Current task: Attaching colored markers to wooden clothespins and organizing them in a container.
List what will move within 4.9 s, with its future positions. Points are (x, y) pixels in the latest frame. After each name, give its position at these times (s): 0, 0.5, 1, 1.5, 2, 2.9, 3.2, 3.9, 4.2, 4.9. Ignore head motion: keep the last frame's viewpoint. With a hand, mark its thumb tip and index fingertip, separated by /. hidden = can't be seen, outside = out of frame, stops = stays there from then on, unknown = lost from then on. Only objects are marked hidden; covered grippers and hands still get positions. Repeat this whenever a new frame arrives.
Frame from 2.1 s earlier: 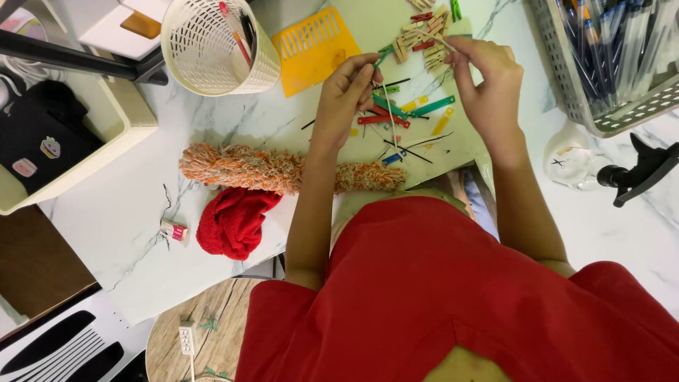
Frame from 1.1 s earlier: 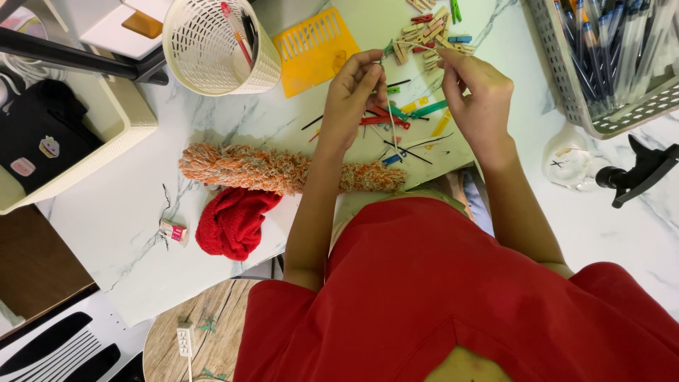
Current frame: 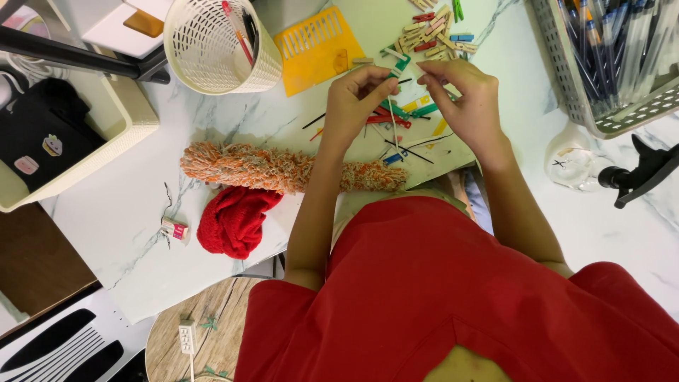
green plastic fastener bar: (397, 70) (399, 77) (353, 53) (366, 63) (373, 65) (390, 74) (383, 70) (405, 84) (406, 87) (410, 94)
white plastic fastener strip: (412, 64) (416, 92) (417, 110) (417, 111) (417, 109) (415, 85) (404, 86) (411, 86) (414, 93) (406, 109)
left hand: (393, 83)/(395, 78) (397, 87)/(400, 82) (349, 53)/(349, 50) (370, 68)/(360, 67) (377, 74)/(368, 70) (394, 79)/(387, 75) (384, 74)/(378, 71) (406, 89)/(401, 88) (406, 91)/(407, 88) (409, 91)/(411, 98)
right hand: (427, 78)/(424, 64) (416, 90)/(414, 71) (412, 101)/(410, 86) (411, 100)/(409, 86) (413, 97)/(410, 81) (413, 81)/(428, 73) (406, 91)/(419, 78) (427, 55)/(427, 51) (426, 59)/(428, 54) (424, 73)/(420, 64)

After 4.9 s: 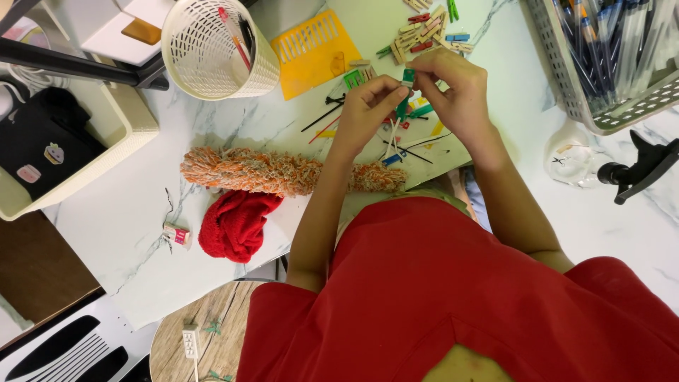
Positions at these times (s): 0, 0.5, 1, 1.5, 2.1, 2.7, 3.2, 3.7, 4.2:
green plastic fastener bar: (404, 93) (402, 90) (403, 83) (401, 81) (407, 82) (409, 72) (411, 76) (410, 79) (408, 84)
white plastic fastener strip: (401, 108) (394, 113) (396, 101) (396, 102) (404, 90) (405, 80) (403, 91) stops
left hand: (403, 90)/(406, 97) (400, 86)/(402, 96) (400, 91)/(396, 87) (400, 85)/(395, 90) (403, 89)/(402, 91) (396, 100)/(397, 89) (395, 92)/(400, 87) (398, 95)/(400, 89) (401, 91)/(408, 83)
right hand: (418, 72)/(413, 63) (418, 74)/(415, 62) (417, 50)/(419, 47) (413, 43)/(416, 41) (426, 35)/(427, 32) (425, 47)/(431, 33) (427, 46)/(432, 39) (423, 51)/(428, 45) (422, 55)/(427, 48)

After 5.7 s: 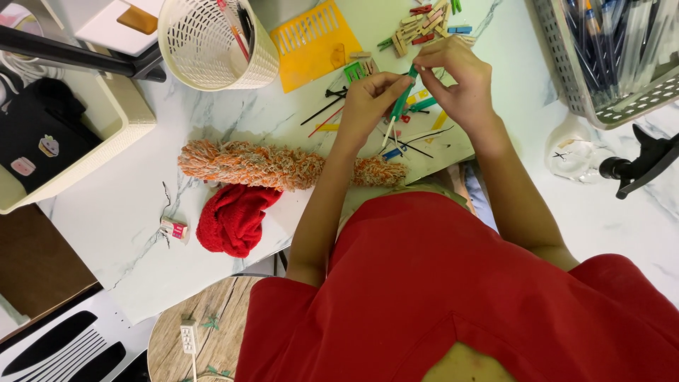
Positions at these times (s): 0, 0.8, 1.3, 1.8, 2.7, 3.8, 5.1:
green plastic fastener bar: (404, 91) (408, 78) (404, 75) (411, 79) (415, 81) (407, 74) (411, 59)
white plastic fastener strip: (397, 110) (413, 73) (408, 72) hidden hidden (401, 78) (394, 64)
left hand: (406, 82)/(409, 87) (408, 80)/(410, 81) (399, 81)/(400, 82) (404, 87)/(402, 84) (404, 93)/(406, 90) (402, 87)/(395, 73) (385, 74)/(370, 56)
right hand: (418, 66)/(421, 61) (421, 58)/(424, 56) (430, 54)/(414, 51) (423, 82)/(422, 65) (425, 77)/(427, 72) (424, 61)/(426, 58) (432, 50)/(435, 53)

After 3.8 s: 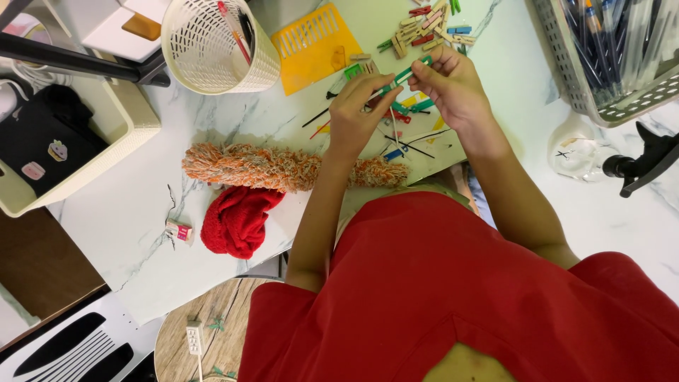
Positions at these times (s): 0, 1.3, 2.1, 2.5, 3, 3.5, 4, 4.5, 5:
green plastic fastener bar: (402, 77) (406, 63) (410, 63) (404, 63) (397, 69) (393, 71) (393, 72) (400, 66) (407, 60)
white plastic fastener strip: (397, 82) (389, 67) (406, 65) (399, 66) (397, 70) (393, 71) (393, 72) (400, 66) (407, 60)
left hand: (397, 90)/(390, 76) (380, 78)/(366, 60) (386, 75)/(384, 59) (385, 71)/(376, 54) (384, 70)/(380, 59) (384, 69)/(377, 58) (387, 74)/(379, 64) (387, 71)/(380, 62) (392, 72)/(386, 68)
right hand: (419, 65)/(422, 62) (427, 53)/(430, 56) (423, 57)/(437, 56) (412, 64)/(422, 55) (395, 78)/(402, 62) (399, 79)/(404, 66) (396, 80)/(400, 63) (401, 73)/(405, 58) (404, 70)/(412, 52)

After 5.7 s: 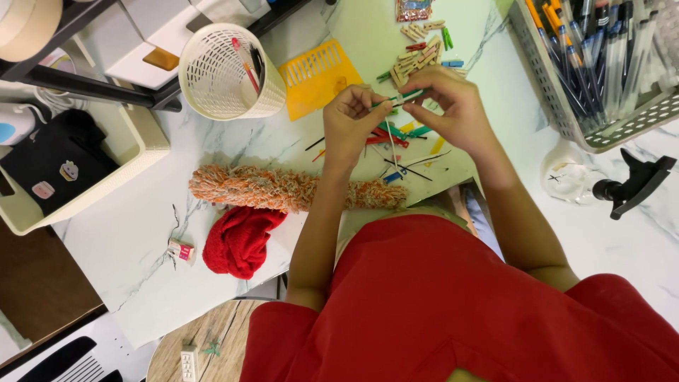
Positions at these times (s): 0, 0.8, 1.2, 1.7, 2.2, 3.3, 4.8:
green plastic fastener bar: (399, 99) (398, 105) (399, 107) (441, 109) (480, 113) (495, 110) (504, 105)
white plastic fastener strip: (399, 99) (398, 107) (399, 108) (441, 110) (480, 113) (495, 110) (505, 105)
green plastic fastener bar: (419, 132) (419, 132) (419, 132) (419, 132) (419, 132) (419, 132) (425, 81)
left hand: (388, 106)/(370, 107) (387, 109)/(363, 113) (383, 111)/(370, 107) (426, 108)/(403, 108) (468, 112)/(465, 100) (428, 110)/(429, 103) (433, 81)/(439, 69)
right hand: (405, 109)/(404, 92) (401, 116)/(398, 95) (414, 112)/(411, 102) (453, 113)/(471, 109) (492, 126)/(495, 120) (435, 145)/(433, 133) (521, 111)/(523, 104)

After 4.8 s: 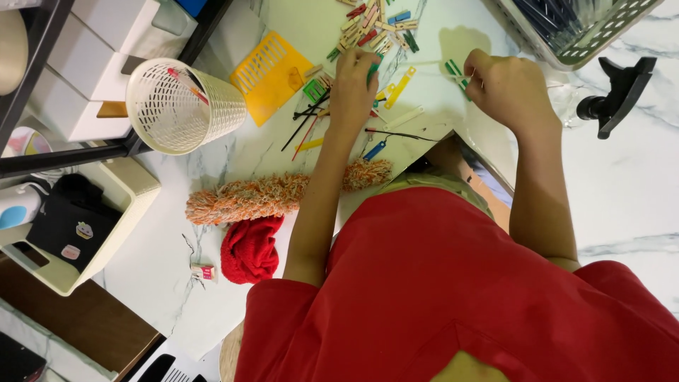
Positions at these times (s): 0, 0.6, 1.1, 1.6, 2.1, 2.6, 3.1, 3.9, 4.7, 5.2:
green plastic fastener bar: (457, 76) (461, 63) hidden hidden hidden hidden hidden (446, 88) (446, 88) hidden
white plastic fastener strip: (457, 76) hidden hidden hidden hidden hidden hidden (446, 88) (446, 88) hidden
green plastic fastener bar: (373, 70) (383, 66) (392, 55) (371, 84) (371, 84) (371, 84) (371, 84) hidden (375, 79) (375, 82)
yellow plastic fastener bar: (385, 92) (385, 92) (403, 74) (354, 75) (339, 93) (341, 95) (337, 94) hidden (343, 85) (364, 111)
white plastic fastener strip: (422, 64) (422, 64) (426, 63) (388, 64) (376, 71) (373, 75) (370, 72) (361, 75) hidden hidden
left hand: (375, 75)/(376, 62) (391, 96)/(387, 86) (399, 79)/(394, 74) (352, 77)/(354, 66) (342, 84)/(344, 76) (344, 88)/(339, 84) (340, 85)/(334, 84) (375, 98)/(378, 87) (358, 86)/(348, 81) (372, 99)/(368, 88)
right hand: (474, 80)/(474, 72) (459, 76)/(465, 73) (455, 74)/(447, 62) (421, 71)/(408, 68) (409, 69)/(396, 66) (411, 79)/(392, 68) (407, 73)/(390, 63) (380, 103)/(368, 75) (372, 102)/(363, 93) (381, 71)/(377, 72)

